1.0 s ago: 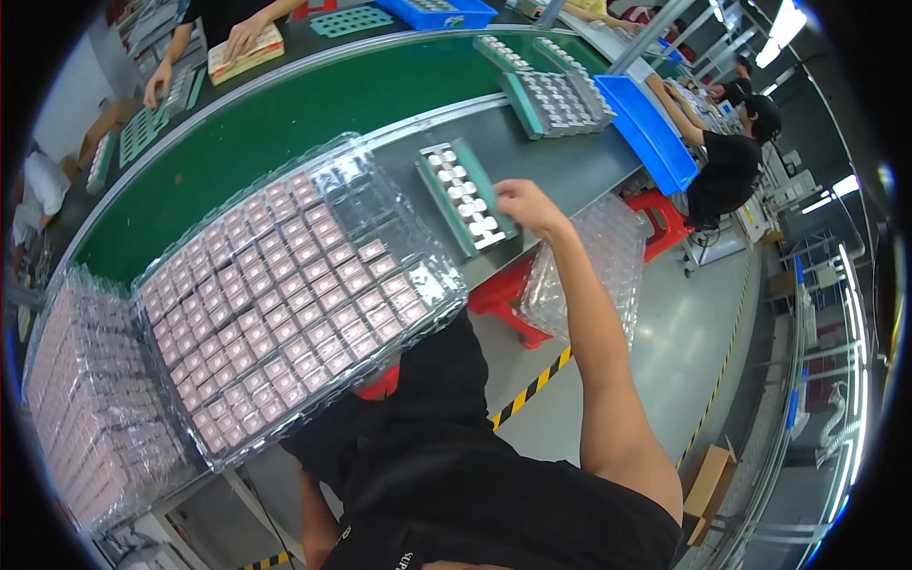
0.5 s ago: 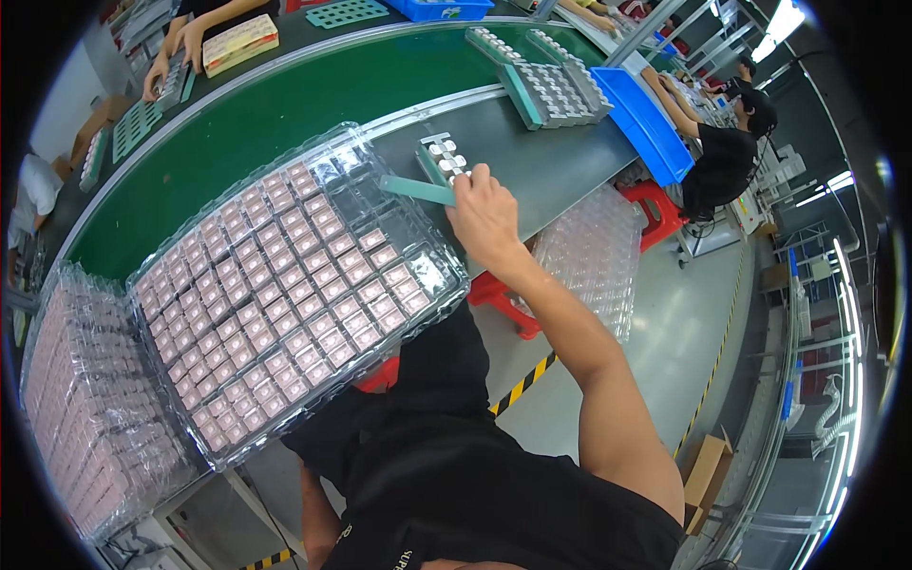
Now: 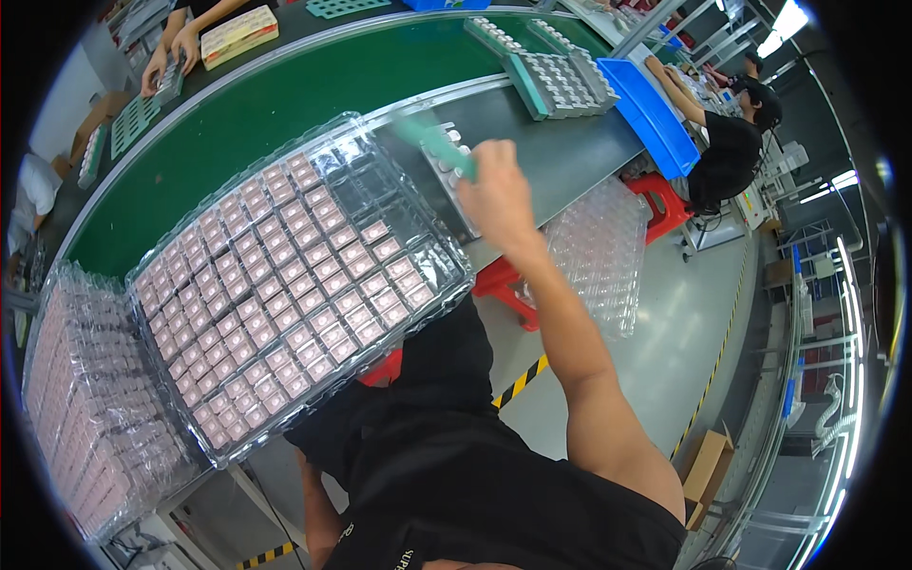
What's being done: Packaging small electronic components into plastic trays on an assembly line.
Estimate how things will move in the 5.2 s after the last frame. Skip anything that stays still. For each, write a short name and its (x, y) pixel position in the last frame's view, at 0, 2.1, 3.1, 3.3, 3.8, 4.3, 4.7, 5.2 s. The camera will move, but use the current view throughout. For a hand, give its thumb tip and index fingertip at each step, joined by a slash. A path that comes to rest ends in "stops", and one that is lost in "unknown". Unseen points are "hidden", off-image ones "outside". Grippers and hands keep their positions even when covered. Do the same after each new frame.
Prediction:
grey metal jig: (453, 168) (453, 168) (456, 184) (446, 186) (454, 189) (461, 181) stops
green plastic strip: (439, 145) (529, 75) (528, 86) stops
green plastic strip: (432, 151) (522, 78) (522, 91) stops
small pink component: hidden hidden hidden hidden hidden (491, 214) (499, 198) (491, 196)
small pink component: hidden hidden hidden hidden hidden hidden (472, 215) (423, 207)
left hand: (287, 439)/(295, 429) (311, 452)/(312, 440) (289, 444)/(288, 441) (301, 448)/(300, 441) (273, 438)/(289, 439) (434, 300)/(432, 292) (474, 224)/(465, 211) (419, 212)/(415, 200)
right hand: (469, 176)/(481, 158) (535, 90)/(545, 77) (478, 226)/(502, 197) (464, 231)/(493, 195) (475, 247)/(497, 206) (489, 212)/(487, 210) (504, 190)/(494, 193) (478, 195)/(474, 197)

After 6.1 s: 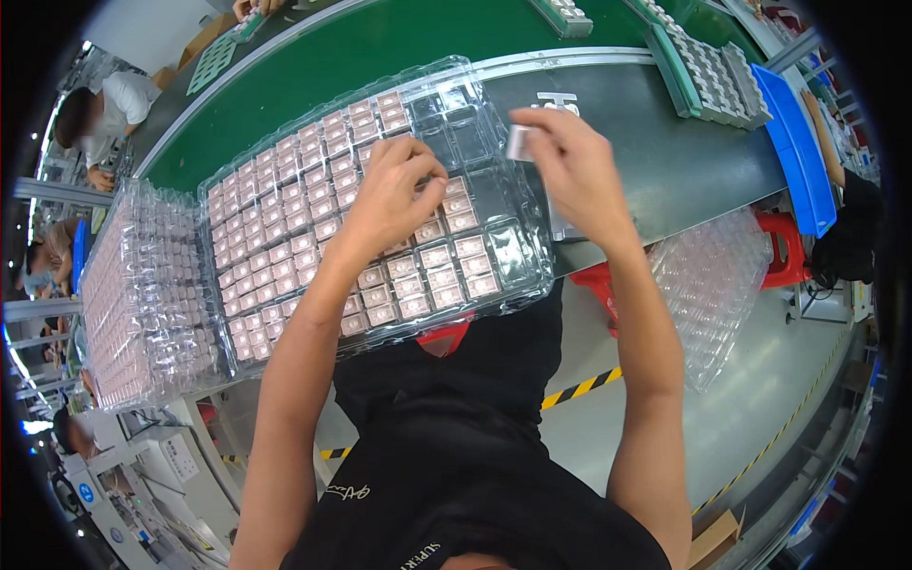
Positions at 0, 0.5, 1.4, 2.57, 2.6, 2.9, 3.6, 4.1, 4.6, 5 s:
small pink component: (519, 142) (428, 146) (437, 124) (437, 147) (437, 147) (437, 147) (437, 147) hidden hidden hidden
small pink component: hidden hidden hidden hidden hidden (578, 156) (596, 154) (616, 154) (618, 154) (627, 161)
small pink component: hidden hidden hidden hidden hidden hidden (560, 175) (474, 130) (435, 125) (434, 129)
left hand: (435, 181)/(433, 178) (399, 161)/(400, 152) (442, 147)/(432, 140) (413, 136)/(415, 131) (415, 140)/(418, 135) (401, 153)/(405, 146) (558, 189)/(555, 171) (473, 136)/(475, 116) (423, 128)/(421, 127) (431, 126)/(431, 125)
right hand: (533, 133)/(520, 118) (437, 142)/(435, 128) (443, 131)/(442, 110) (618, 160)/(619, 156) (620, 161)/(620, 159) (593, 158)/(593, 154) (607, 150)/(598, 146) (630, 149)/(617, 144) (631, 149)/(618, 145) (638, 139)/(623, 130)

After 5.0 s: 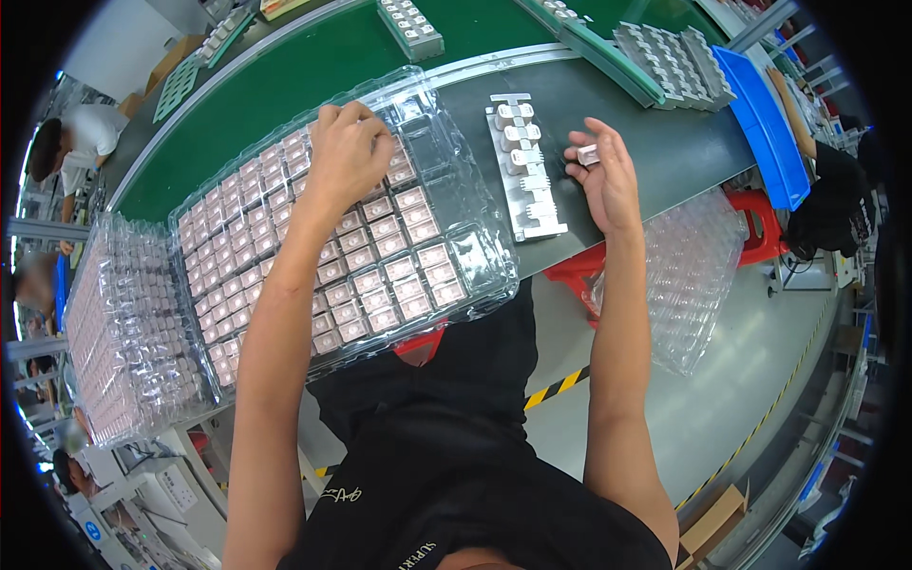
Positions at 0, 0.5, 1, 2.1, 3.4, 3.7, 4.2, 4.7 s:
small pink component: (587, 155) (549, 130) (485, 86) (387, 85) hidden hidden hidden hidden
small pink component: hidden (526, 153) (387, 122) hidden hidden hidden hidden hidden
small pink component: hidden hidden hidden hidden (514, 134) (518, 131) (410, 85) (410, 91)
left hand: (388, 138)/(388, 137) (528, 165)/(525, 160) (376, 119)/(377, 116) (350, 109)/(351, 110) (498, 135)/(498, 126) (517, 137)/(510, 130) (404, 90)/(402, 87) (394, 89)/(394, 87)
right hand: (597, 133)/(581, 124) (552, 123)/(552, 123) (487, 84)/(481, 74) (390, 96)/(381, 79) (541, 132)/(544, 128) (527, 109)/(534, 115) (526, 110)/(537, 117) (538, 110)/(553, 117)

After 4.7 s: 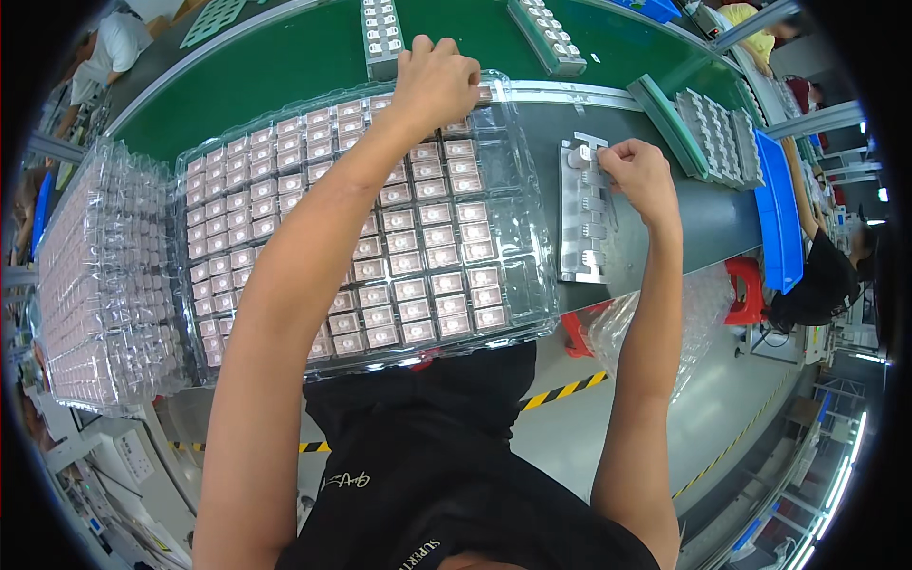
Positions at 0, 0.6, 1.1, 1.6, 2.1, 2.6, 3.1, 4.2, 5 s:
grey metal jig: (380, 34) (380, 34) (380, 34) (380, 34) (380, 34) (380, 34) (380, 34) outside (642, 183)
small pink component: (603, 154) (477, 95) (486, 108) (485, 103) (483, 97) hidden hidden hidden hidden
small pink component: (579, 155) (579, 155) (579, 155) (579, 155) (557, 126) (484, 117) (457, 87) hidden hidden
left hand: (465, 86)/(464, 83) (438, 85)/(434, 82) (475, 100)/(471, 94) (481, 103)/(472, 98) (439, 88)/(432, 84) (282, 195)/(285, 188) (225, 332)/(225, 324) (207, 363)/(204, 356) (222, 352)/(218, 340)
right hand: (600, 153)/(608, 162) (501, 96)/(483, 85) (544, 92)/(539, 79) (598, 154)/(606, 149) (553, 132)/(564, 117) (494, 118)/(487, 104) (451, 77)/(456, 72) (496, 28)/outside (633, 218)/(669, 177)

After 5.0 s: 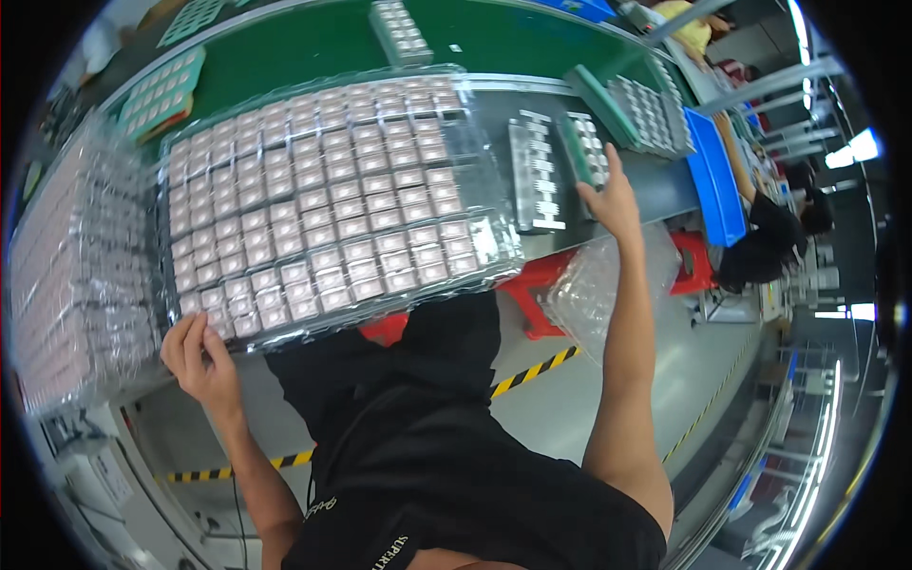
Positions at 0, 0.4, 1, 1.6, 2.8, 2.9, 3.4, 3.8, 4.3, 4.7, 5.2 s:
grey metal jig: (536, 172) (535, 162) (689, 125) (671, 115) (675, 124) stops
grey metal jig: (400, 33) (400, 33) (400, 33) (400, 33) outside (494, 24) (548, 132) (546, 168) stops
green plastic strip: hidden hidden hidden hidden hidden hidden hidden hidden (559, 168) (569, 149) (509, 146)
green plastic strip: hidden hidden hidden hidden outside (479, 13) (550, 128) (548, 166) (526, 158) stops
left hand: (203, 331)/(200, 317) (201, 321)/(198, 305) (188, 327)/(184, 311) (187, 345)/(181, 330) (202, 327)/(199, 310) stops
right hand: (580, 186)/(609, 149) (518, 184)/(557, 146) (660, 138)/(675, 122) (664, 120)/(673, 113) (423, 21)/outside (483, 59)/(514, 27) (529, 149)/(562, 118) (557, 182)/(562, 169) (554, 172)/(548, 174) (579, 171)/(572, 177) (524, 181)/(544, 172)

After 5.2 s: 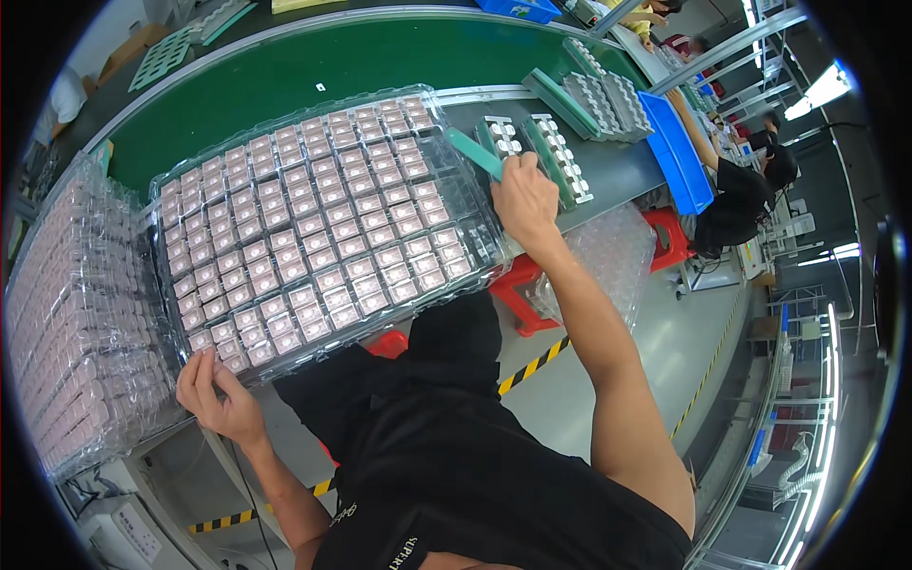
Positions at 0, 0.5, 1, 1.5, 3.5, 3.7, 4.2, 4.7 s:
grey metal jig: (502, 148) (502, 148) (502, 148) (502, 148) (509, 176) stops
green plastic strip: (476, 154) (549, 121) (530, 170) (575, 100) stops
green plastic strip: (486, 145) (550, 124) (533, 172) (568, 101) stops
small pink component: hidden hidden hidden hidden (492, 149) (488, 153) (419, 134) (420, 141)
left hand: (210, 366)/(204, 349) (207, 368)/(204, 350) (207, 369)/(204, 351) (206, 373)/(202, 354) (487, 152)/(494, 143) (485, 160)/(490, 152) (418, 137)/(417, 134) (415, 144)/(413, 142)
right hand: (494, 184)/(512, 173) (538, 164)/(554, 156) (540, 193)/(544, 174) (587, 133)/(594, 111) (526, 209)/(545, 182) (525, 162)/(526, 151) (488, 133)/(488, 135) (491, 132)/(492, 139)

